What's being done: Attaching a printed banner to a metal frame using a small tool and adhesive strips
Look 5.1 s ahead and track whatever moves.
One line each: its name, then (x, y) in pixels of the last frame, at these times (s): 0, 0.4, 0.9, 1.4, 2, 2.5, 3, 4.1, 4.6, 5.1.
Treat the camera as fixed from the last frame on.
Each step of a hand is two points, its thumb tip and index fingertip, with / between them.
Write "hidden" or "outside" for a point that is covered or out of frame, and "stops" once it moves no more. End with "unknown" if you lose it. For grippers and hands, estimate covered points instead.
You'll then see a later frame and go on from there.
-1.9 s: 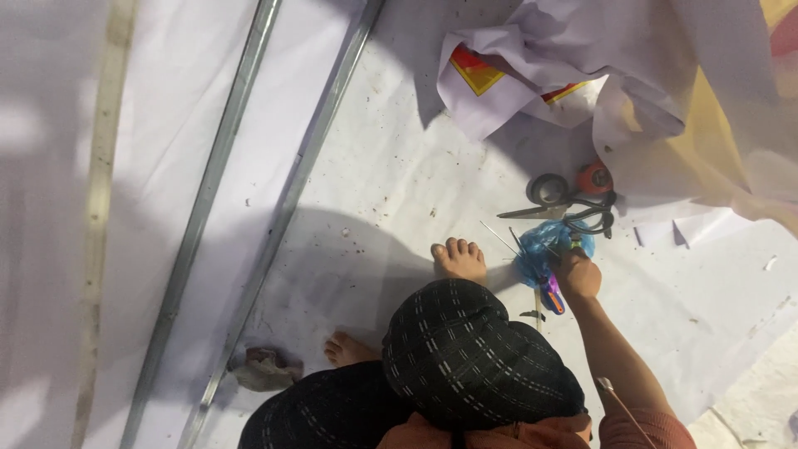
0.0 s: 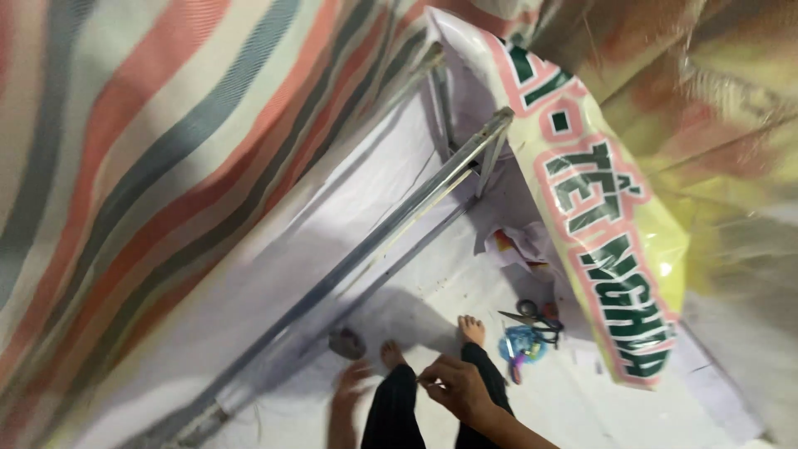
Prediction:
printed banner: (399, 200) (399, 200) (399, 200) (380, 240) (391, 245) (386, 252) (380, 269) (370, 265) (360, 264) (375, 259)
metal frame: (362, 256) (362, 256) (362, 256) (268, 331) (294, 303) (293, 290) (296, 307) (301, 296) (296, 295) (313, 312)
small screwdriver: hidden hidden hidden hidden hidden hidden hidden (421, 45) (418, 27) (435, 63)
right hand: (426, 377)/(425, 380) (398, 437)/(389, 432) (378, 308)/(389, 305) (506, 151)/(497, 144) (463, 28)/(472, 32) (460, 55)/(444, 35) (480, 53)/(491, 60) (420, 75)/(425, 73) (412, 75)/(416, 65) (444, 95)/(443, 91)

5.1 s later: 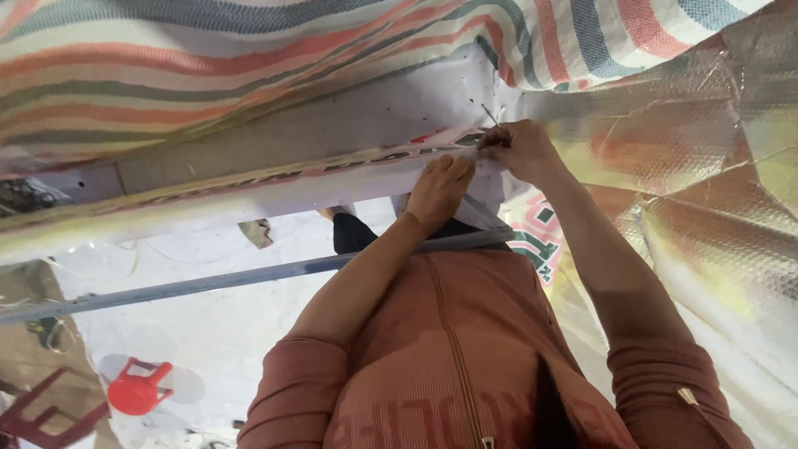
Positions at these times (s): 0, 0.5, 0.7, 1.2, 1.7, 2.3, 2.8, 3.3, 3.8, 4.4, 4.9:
printed banner: (324, 181) (309, 181) (307, 181) (302, 178) (304, 176) (301, 175) (301, 176) (307, 177) (303, 175) (308, 175) (318, 171)
metal frame: (274, 272) (283, 271) (283, 269) (283, 268) (286, 267) (286, 267) (289, 266) (290, 267) (284, 264) stops
small screwdriver: (494, 121) (497, 134) (496, 131) (500, 121) (499, 117) (491, 113) (497, 108) (493, 111) (497, 103) (499, 101) (513, 146)
left hand: (460, 173)/(467, 172) (465, 169)/(467, 176) (466, 168)/(470, 172) (466, 166)/(470, 167) (469, 165)/(471, 167) (470, 164)/(473, 164) (474, 166)/(477, 163) (470, 163)/(473, 164) (483, 147)/(480, 143) (480, 149)/(477, 145) (476, 145)/(470, 144)
right hand: (482, 154)/(483, 147) (476, 164)/(486, 146) (475, 162)/(482, 146) (479, 159)/(479, 149) (482, 156)/(483, 145) (480, 157)/(480, 146) (485, 152)/(485, 140) (482, 152)/(485, 142) (475, 149)/(481, 136) (483, 149)/(485, 140) (524, 149)/(517, 139)

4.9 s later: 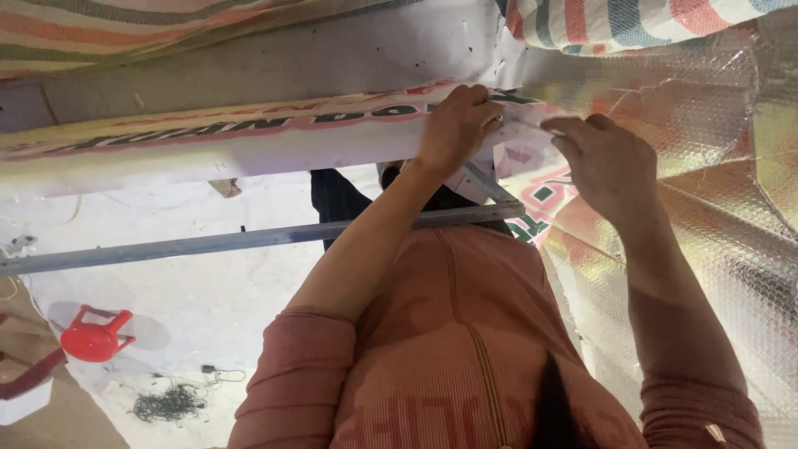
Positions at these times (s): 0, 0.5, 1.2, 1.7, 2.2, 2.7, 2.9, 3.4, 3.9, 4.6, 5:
metal frame: (274, 237) (275, 237) (275, 237) (273, 238) (277, 237) (289, 236) (292, 236) (291, 237) (287, 238) (289, 232) (293, 231)
small screwdriver: (544, 128) (534, 124) (520, 118) (522, 117) (513, 125) (518, 125) (533, 123) (541, 124) (542, 122) (511, 118) (535, 112)
left hand: (496, 119)/(491, 118) (496, 123)/(494, 117) (497, 123)/(497, 114) (496, 124)/(501, 110) (495, 121)/(496, 114) (497, 124)/(502, 114) (498, 121)/(505, 113) (488, 116)/(491, 114) (500, 117)/(499, 115) (486, 106)/(486, 101) (480, 104)/(483, 112)
right hand: (558, 135)/(548, 121) (553, 131)/(547, 126) (553, 124)/(540, 112) (561, 118)/(553, 114) (557, 142)/(545, 130) (546, 136)/(546, 118) (536, 116)/(549, 129) (550, 123)/(552, 131) (553, 125)/(556, 123) (519, 122)/(537, 120) (536, 115)/(546, 108)

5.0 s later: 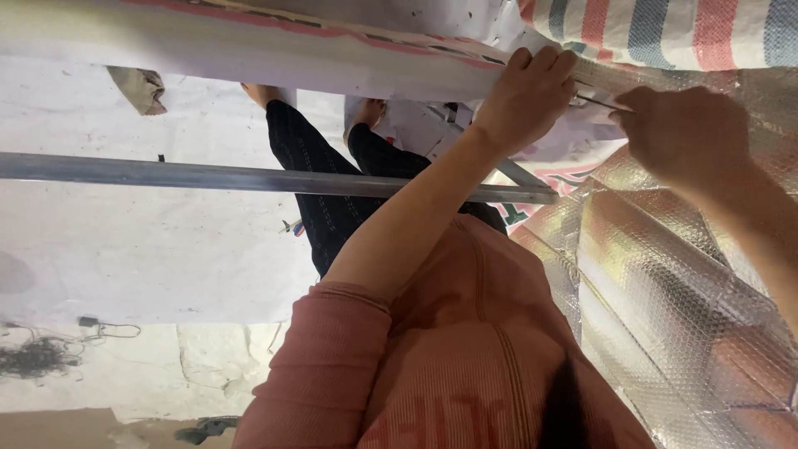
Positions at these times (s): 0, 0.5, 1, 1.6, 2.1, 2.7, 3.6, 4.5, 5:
printed banner: (343, 56) (353, 53) (358, 54) (362, 56) (344, 62) (304, 43) (310, 25) (313, 21) (307, 33)
metal frame: (287, 181) (285, 180) (286, 176) (281, 178) (279, 188) (235, 196) (220, 175) (216, 169) (216, 181)
small screwdriver: (611, 107) (612, 102) (623, 99) (602, 97) (599, 106) (588, 114) (581, 136) (586, 111) (590, 114)
left hand: (549, 82)/(551, 92) (559, 82)/(561, 82) (558, 84)/(569, 85) (561, 80)/(566, 80) (561, 93)/(560, 92) (545, 96)/(564, 106) (550, 81)/(547, 91) (556, 80)/(553, 84) (551, 88)/(546, 90)
right hand: (616, 111)/(620, 106) (620, 108)/(618, 106) (618, 100)/(604, 96) (618, 110)/(620, 86) (604, 125)/(620, 106) (608, 145)/(606, 112) (613, 151)/(598, 141) (599, 123)/(623, 135) (604, 135)/(611, 126)

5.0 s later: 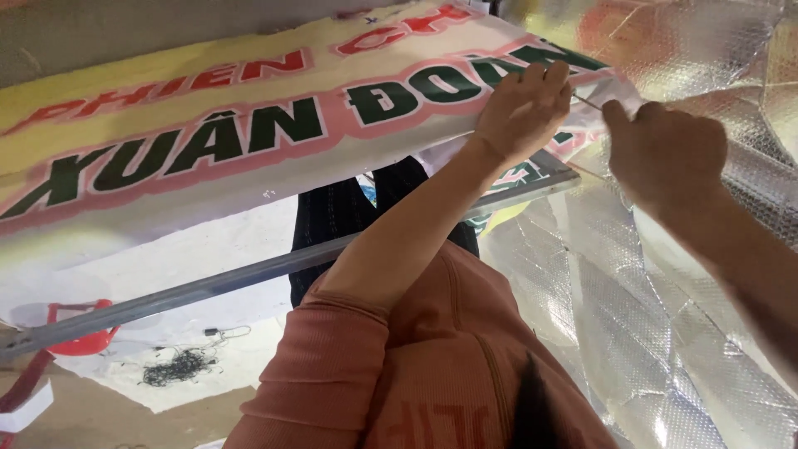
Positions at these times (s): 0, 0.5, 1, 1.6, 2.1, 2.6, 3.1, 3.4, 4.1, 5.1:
printed banner: (318, 112) (318, 109) (327, 112) (326, 111) (325, 109) (326, 106) (332, 105) (334, 103) (322, 130) (118, 170)
metal frame: (293, 262) (293, 259) (301, 259) (303, 256) (303, 257) (301, 257) (305, 255) (308, 254) (306, 257) (231, 273)
small screwdriver: (598, 107) (606, 105) (611, 99) (623, 96) (637, 93) (647, 97) (645, 91) (644, 87) (662, 118) (342, 120)
left hand: (554, 88)/(549, 91) (566, 89)/(567, 82) (559, 80)/(568, 79) (554, 87)/(565, 79) (554, 85)/(572, 73) (553, 83)/(574, 68) (557, 89)/(573, 68) (552, 81)/(572, 65) (451, 143)/(453, 133) (223, 129)/(233, 135)
right hand: (615, 128)/(622, 114) (630, 108)/(636, 107) (647, 111)/(618, 99) (637, 97)/(640, 108) (646, 89)/(663, 87) (654, 100)/(675, 87) (655, 91)/(671, 83) (640, 105)/(662, 65) (659, 118)/(677, 111) (340, 118)/(342, 113)

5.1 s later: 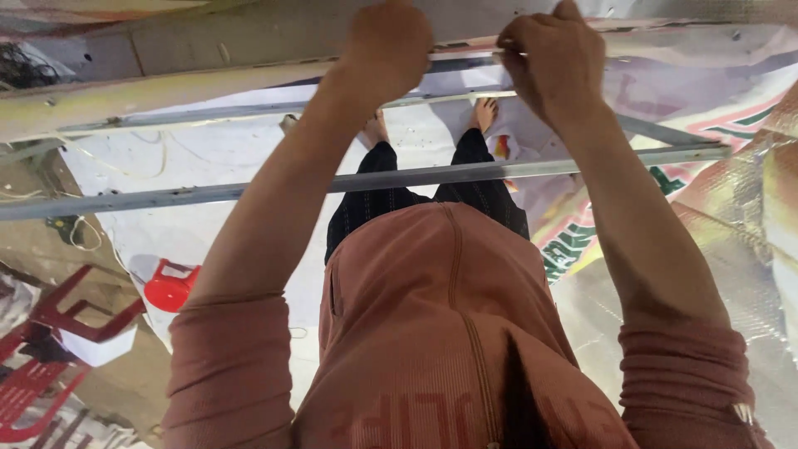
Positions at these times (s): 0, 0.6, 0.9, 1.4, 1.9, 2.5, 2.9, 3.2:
printed banner: (312, 75) (326, 72) (265, 76) (248, 80) (246, 97) (263, 91) (234, 94) (221, 95)
metal frame: (368, 181) (300, 185) (282, 185) (268, 184) (269, 194) (283, 192) (269, 194) (265, 196)
small screwdriver: (501, 52) (475, 50) (482, 35) (422, 69) (402, 99) (315, 77) hidden hidden
left hand: (396, 55)/(402, 63) (281, 102)/(293, 71) (111, 116)/(102, 88) (115, 87)/(112, 91) (134, 111)/(165, 128) (187, 103)/(193, 131) (228, 103)/(229, 110) (228, 106)/(233, 110)
right hand: (500, 52)/(504, 45) (460, 54)/(469, 44) (466, 44)/(476, 35) (415, 76)/(417, 65) (407, 100)/(408, 97) (306, 88)/(313, 69) (254, 100)/(245, 75) (244, 104)/(233, 78)

